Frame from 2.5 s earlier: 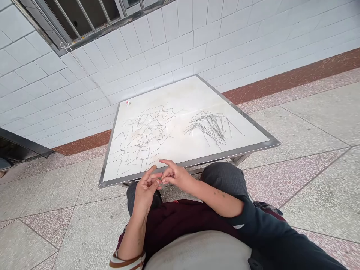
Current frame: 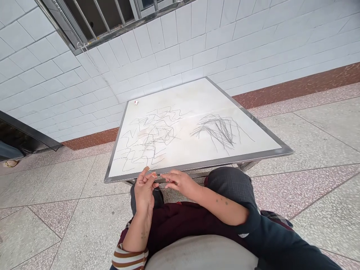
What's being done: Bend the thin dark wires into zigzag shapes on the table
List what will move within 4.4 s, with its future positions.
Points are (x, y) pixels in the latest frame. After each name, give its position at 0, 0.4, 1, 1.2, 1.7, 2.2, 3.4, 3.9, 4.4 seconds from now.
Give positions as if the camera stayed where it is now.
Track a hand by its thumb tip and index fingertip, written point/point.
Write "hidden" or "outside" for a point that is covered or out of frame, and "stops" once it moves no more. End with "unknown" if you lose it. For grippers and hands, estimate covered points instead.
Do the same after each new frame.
thin dark wire: (160, 180) (162, 177) (178, 154) (187, 147) (183, 148) (169, 152) (173, 148) (170, 153) (176, 149)
left hand: (156, 174)/(149, 168) (157, 170)/(151, 164) (174, 154)/(173, 140) (179, 150)/(184, 139) (159, 163)/(157, 153) (148, 190)/(148, 183) (150, 184)/(151, 179) stops
right hand: (165, 186)/(159, 177) (167, 181)/(163, 173) (182, 156)/(180, 155) (191, 148)/(188, 148) (191, 151)/(188, 150) (172, 150)/(168, 149) (181, 149)/(181, 151) (180, 151)/(178, 152) (189, 149)/(186, 149)

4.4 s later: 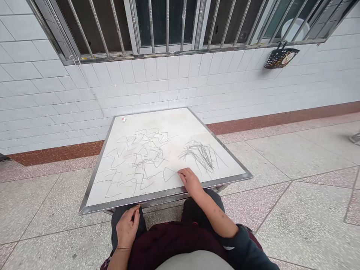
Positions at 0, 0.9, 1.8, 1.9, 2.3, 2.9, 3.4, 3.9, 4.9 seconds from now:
thin dark wire: (170, 173) (166, 171) (167, 168) (166, 167) (165, 165) (162, 163) (164, 165) stops
left hand: (137, 211)/(139, 206) (138, 210)/(141, 206) (137, 211)/(139, 206) (137, 211)/(139, 206) (137, 210)/(138, 206) (137, 210)/(138, 206) (136, 211)/(138, 207) (137, 210)/(138, 205) (156, 215)/(159, 216)
right hand: (180, 173)/(177, 173) (173, 175)/(173, 173) (172, 173)/(170, 174) (172, 173)/(170, 174) (170, 172)/(168, 172) (169, 171)/(164, 171) (180, 165)/(174, 161) (173, 178)/(167, 177) (198, 163)/(198, 165)

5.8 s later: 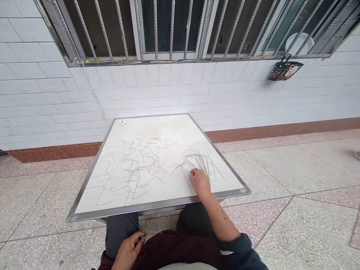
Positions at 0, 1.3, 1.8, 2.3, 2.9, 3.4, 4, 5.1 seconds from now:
thin dark wire: hidden hidden hidden (186, 167) (182, 167) (186, 165) (176, 165) (158, 245)
right hand: (192, 174)/(191, 174) (187, 167)/(185, 165) (187, 164)/(184, 160) (190, 168)/(188, 162) (184, 177)/(181, 171) (190, 166)/(188, 166) (188, 159)/(188, 157) (148, 207)/(148, 208)

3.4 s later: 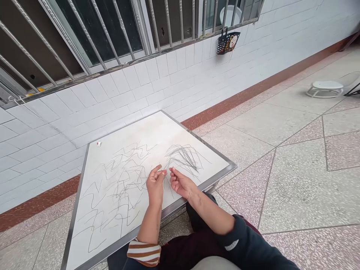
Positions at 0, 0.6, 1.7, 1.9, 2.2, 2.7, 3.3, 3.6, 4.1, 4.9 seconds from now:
thin dark wire: (168, 170) (161, 172) outside outside outside outside outside outside outside outside
left hand: (164, 172)/(161, 166) (147, 188)/(143, 181) outside/(92, 261) outside/(95, 268) outside/(101, 263) outside/(103, 269) outside outside/(95, 261) outside/(105, 264) outside/(95, 267)
right hand: (172, 168)/(171, 169) (170, 161)/(169, 160) (130, 245)/(131, 246) (127, 249)/(128, 251) (126, 249)/(127, 251) (130, 249)/(129, 253) (130, 250)/(130, 254) (127, 250)/(128, 252) outside outside

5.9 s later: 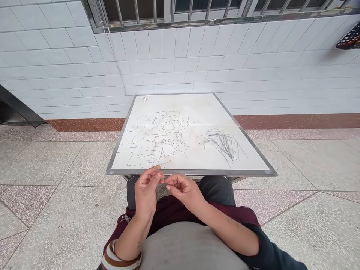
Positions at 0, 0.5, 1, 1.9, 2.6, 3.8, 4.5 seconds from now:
thin dark wire: (166, 184) (165, 185) (171, 182) (175, 180) (178, 178) (181, 167) (176, 171)
left hand: (161, 174)/(159, 168) (164, 175)/(163, 169) (172, 180)/(173, 174) (177, 182)/(176, 175) (169, 177)/(167, 169) (170, 177)/(168, 167) (173, 169)/(169, 160)
right hand: (168, 187)/(166, 183) (170, 187)/(164, 187) (178, 190)/(170, 193) (178, 184)/(178, 185) (183, 170)/(181, 171) (191, 162)/(188, 163) (183, 172)/(178, 173)

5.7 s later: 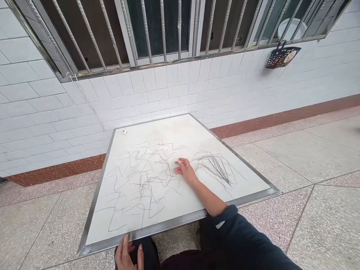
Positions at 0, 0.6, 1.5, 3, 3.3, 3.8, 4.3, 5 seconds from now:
thin dark wire: (175, 170) (174, 184) stops
thin dark wire: hidden hidden (200, 167) (201, 180) outside (196, 264) (176, 256) (179, 255)
right hand: (178, 161)/(177, 160) (180, 164)/(179, 160) (202, 173)/(198, 168) (207, 187)/(200, 180) (196, 243)/(185, 234) (184, 250)/(177, 248) (184, 252)/(178, 253) (188, 251)/(183, 253)

